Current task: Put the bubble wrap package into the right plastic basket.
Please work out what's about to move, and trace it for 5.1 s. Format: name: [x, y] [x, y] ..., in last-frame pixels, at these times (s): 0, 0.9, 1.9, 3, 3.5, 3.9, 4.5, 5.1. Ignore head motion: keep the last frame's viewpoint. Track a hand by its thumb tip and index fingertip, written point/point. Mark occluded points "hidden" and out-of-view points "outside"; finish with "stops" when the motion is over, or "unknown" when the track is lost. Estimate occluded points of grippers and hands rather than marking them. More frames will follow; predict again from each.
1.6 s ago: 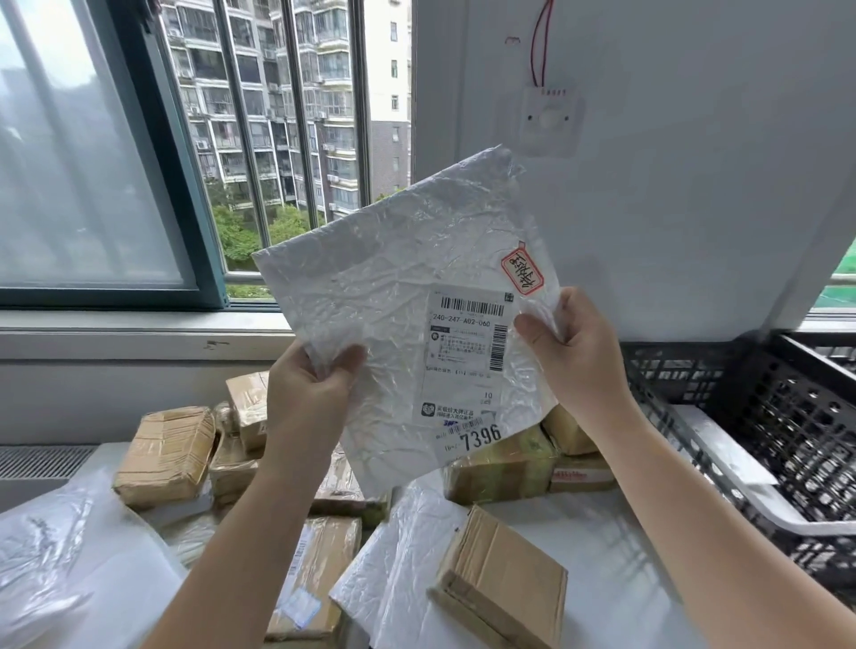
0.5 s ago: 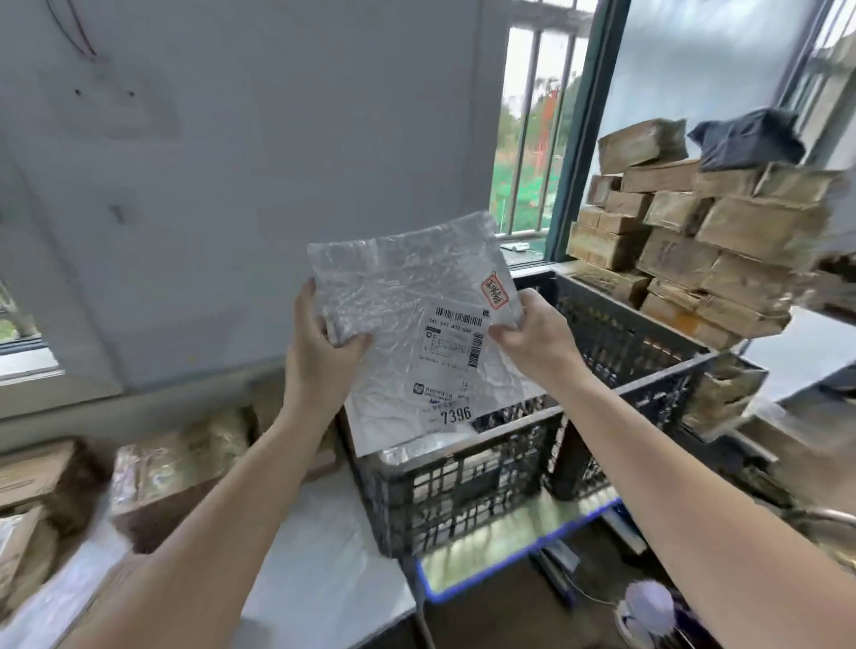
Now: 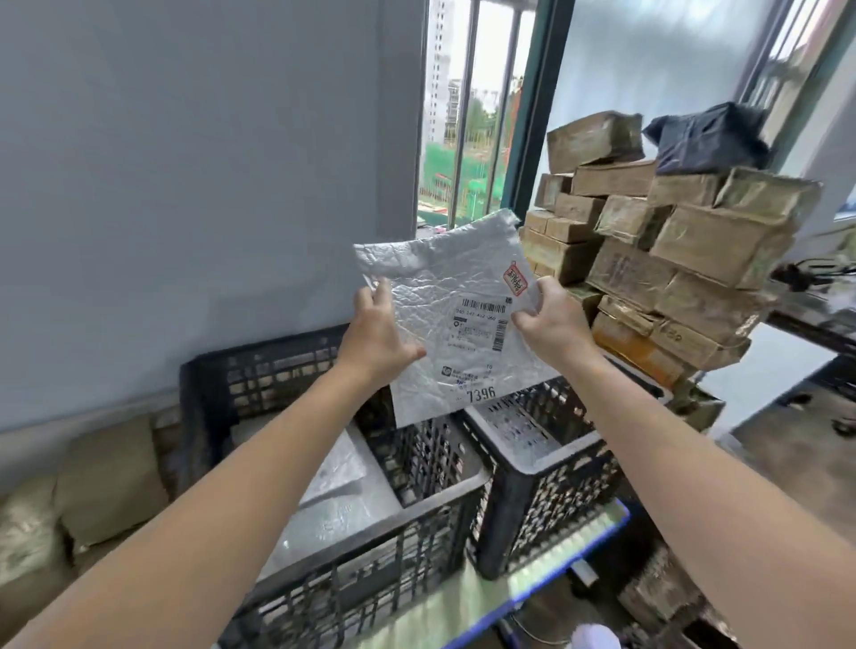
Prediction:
white bubble mailer marked 7396: [455, 321] [476, 386] [448, 413] hidden hidden hidden hidden hidden
left hand: [429, 346]/[380, 272] [449, 387]/[436, 369] [463, 451]/[435, 408] [244, 387]/[170, 321] outside outside outside outside
right hand: [514, 308]/[520, 292] [495, 377]/[490, 357] [470, 432]/[455, 396] [281, 374]/[284, 301] outside outside outside outside

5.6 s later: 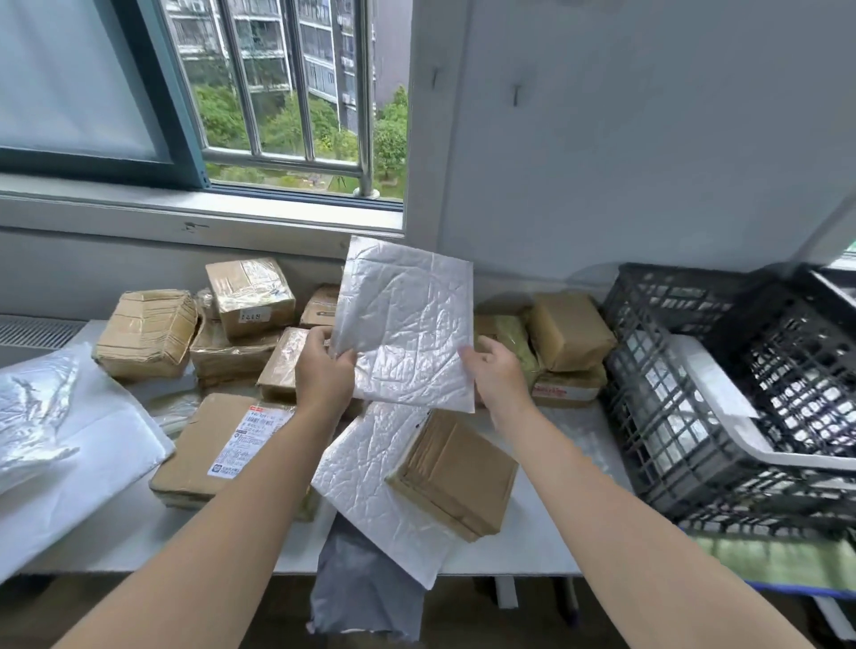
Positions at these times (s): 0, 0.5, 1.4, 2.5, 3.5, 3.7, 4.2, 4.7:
white bubble mailer with handwritten label: [404, 325] [403, 277] [428, 298] [401, 248] [440, 127] [472, 132] [562, 135] [656, 192]
left hand: [353, 347]/[343, 333] [427, 286]/[411, 279] [366, 270]/[356, 244] [366, 217]/[376, 225] [385, 193]/[373, 140] [424, 192]/[417, 143] [517, 191]/[523, 134] [602, 281]/[571, 227]
right hand: [459, 347]/[468, 341] [444, 345]/[434, 326] [485, 262]/[495, 252] [435, 185]/[447, 155] [536, 159]/[562, 174] [572, 156]/[598, 185] [674, 154]/[716, 164] [794, 250]/[853, 248]

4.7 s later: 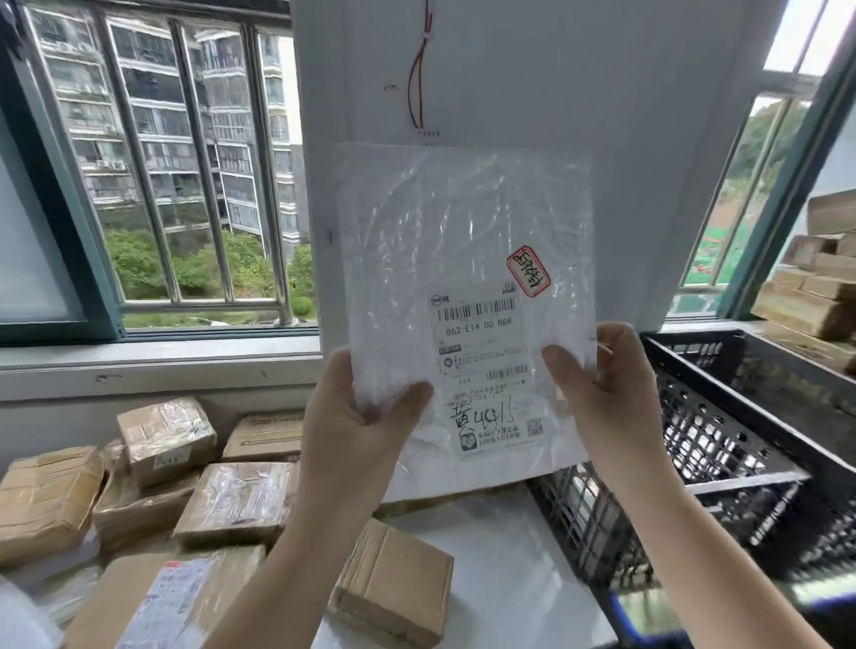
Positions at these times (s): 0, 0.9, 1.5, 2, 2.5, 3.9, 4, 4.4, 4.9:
white bubble mailer with handwritten label: [471, 321] outside [851, 361] [794, 412] [718, 435] [692, 441] [694, 440] [723, 439] [723, 439]
left hand: [427, 393]/[397, 362] [800, 382]/[745, 311] [820, 375]/[769, 357] [791, 418]/[754, 415] [713, 445]/[678, 424] [698, 473]/[660, 435] [702, 468]/[662, 431] [724, 406]/[694, 374] [709, 346]/[681, 307]
right hand: [545, 352]/[572, 347] outside [852, 361]/outside [794, 410]/[799, 399] [725, 440]/[719, 424] [714, 464]/[685, 423] [715, 462]/[686, 423] [726, 408]/[708, 377] [726, 341]/[718, 303]

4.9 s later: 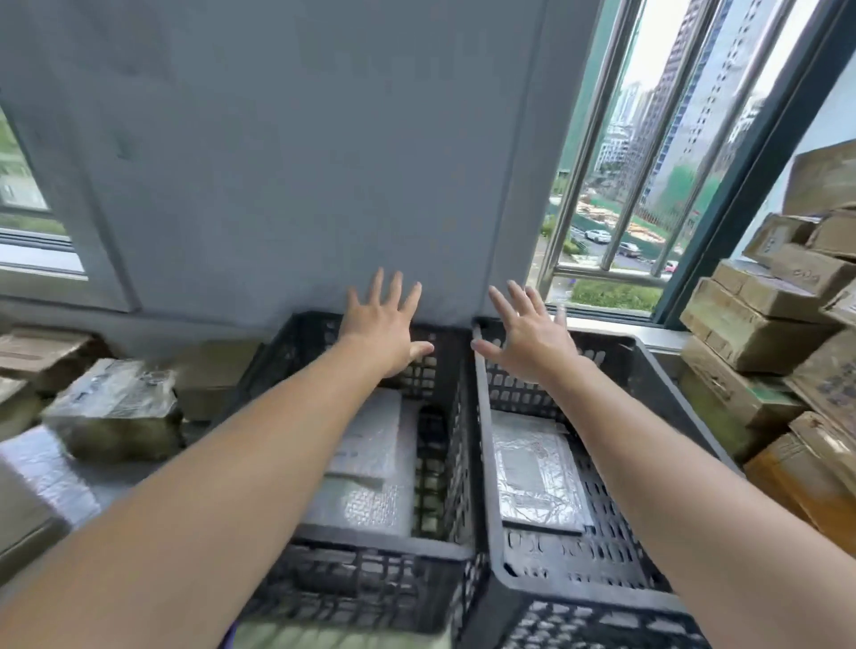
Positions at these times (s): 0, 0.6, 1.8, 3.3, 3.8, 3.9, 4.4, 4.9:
left hand: [431, 338]/[414, 276] outside outside outside outside outside outside outside
right hand: [472, 337]/[494, 282] outside outside outside outside outside outside outside

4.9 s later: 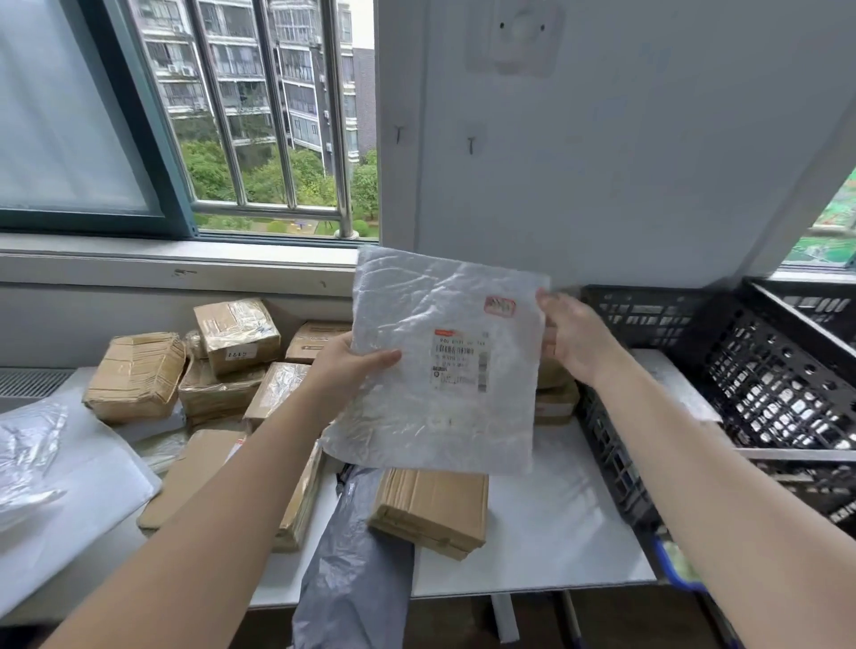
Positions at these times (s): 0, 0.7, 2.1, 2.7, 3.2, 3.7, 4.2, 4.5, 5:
white bubble mailer with red-topped label: [444, 361] [456, 306] [524, 214] [706, 287] outside outside outside [810, 405] [771, 411]
left hand: [400, 358]/[395, 347] [412, 314]/[377, 292] [466, 235]/[424, 185] [646, 314]/[611, 251] outside outside outside/[854, 376] [811, 393]/[775, 364] [811, 441]/[763, 393]
right hand: [531, 294]/[520, 300] [541, 295]/[552, 301] [649, 202]/[671, 208] outside outside outside outside [855, 394]/[850, 382] [805, 422]/[784, 385]

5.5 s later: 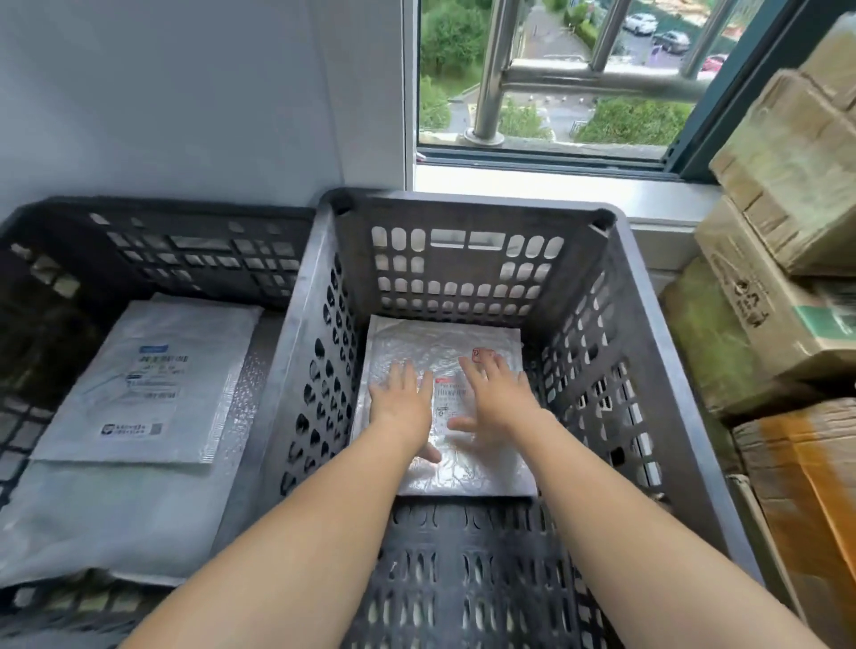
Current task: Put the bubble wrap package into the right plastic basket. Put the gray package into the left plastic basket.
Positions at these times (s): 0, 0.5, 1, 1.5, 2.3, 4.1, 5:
left hand: [436, 456]/[424, 361] [428, 287]/[409, 146] outside outside outside outside outside
right hand: [445, 421]/[463, 351] [439, 286]/[471, 191] outside outside outside outside outside

